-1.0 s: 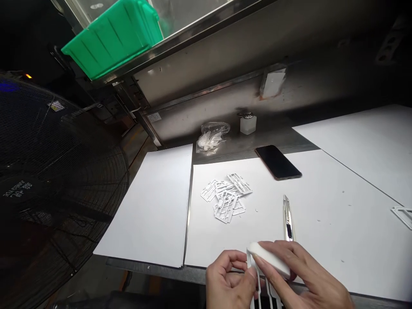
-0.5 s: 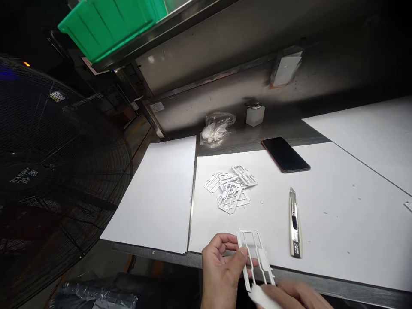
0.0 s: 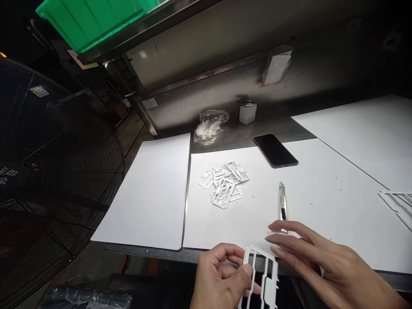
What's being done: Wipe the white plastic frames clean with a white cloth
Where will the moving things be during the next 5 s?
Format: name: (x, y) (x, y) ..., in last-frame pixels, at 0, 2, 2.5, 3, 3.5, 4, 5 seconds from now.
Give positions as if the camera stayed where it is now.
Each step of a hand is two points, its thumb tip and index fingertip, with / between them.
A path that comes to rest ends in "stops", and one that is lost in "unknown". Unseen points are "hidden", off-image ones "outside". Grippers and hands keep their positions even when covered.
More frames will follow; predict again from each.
folded white cloth: (297, 256) hidden hidden (275, 232) (260, 246) (249, 234) (228, 213)
white plastic frame: (259, 279) (230, 272) hidden hidden hidden hidden hidden
stack of white plastic frames: (223, 192) (223, 192) (225, 187) (240, 234) (243, 261) (238, 259) (218, 218)
left hand: (262, 261)/(250, 259) (215, 236)/(243, 241) (233, 192)/(219, 179) (257, 240)/(239, 221) (222, 230)/(251, 243) (227, 233)/(243, 241) (219, 206)/(225, 203)

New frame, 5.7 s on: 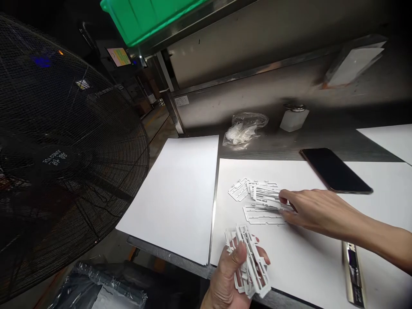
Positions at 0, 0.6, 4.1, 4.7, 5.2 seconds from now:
folded white cloth: (299, 269) (317, 293) (308, 212) outside outside
stack of white plastic frames: (248, 259) (254, 262) (235, 269) (241, 294) (232, 303)
white plastic frame: (270, 197) (279, 265) hidden hidden hidden
white plastic frame: hidden (269, 195) (264, 195) (245, 298) outside
left hand: (242, 240)/(255, 240) (265, 250)/(256, 243) (220, 236)/(241, 240) (220, 249)/(250, 256) (226, 270)/(238, 256)
right hand: (287, 208)/(287, 206) (277, 283)/(273, 281) (261, 197)/(287, 204) (254, 291)/outside outside

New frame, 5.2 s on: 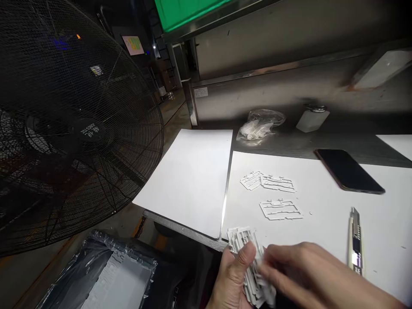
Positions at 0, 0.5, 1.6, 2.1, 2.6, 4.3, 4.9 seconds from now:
folded white cloth: (325, 285) (327, 285) hidden hidden hidden (258, 262) (258, 254)
stack of white plastic frames: (248, 264) (250, 269) (242, 261) (243, 260) (231, 262) (233, 280) (236, 278)
white plastic frame: (252, 265) (252, 268) (245, 259) (247, 260) (235, 260) (238, 282) (242, 281)
left hand: (245, 239)/(254, 232) (230, 231)/(258, 243) (226, 230)/(247, 235) (228, 230)/(247, 234) (218, 231)/(234, 233) (222, 249)/(232, 261) (230, 256)/(235, 254)
right hand: (265, 280)/(279, 290) (278, 260)/(284, 261) unknown

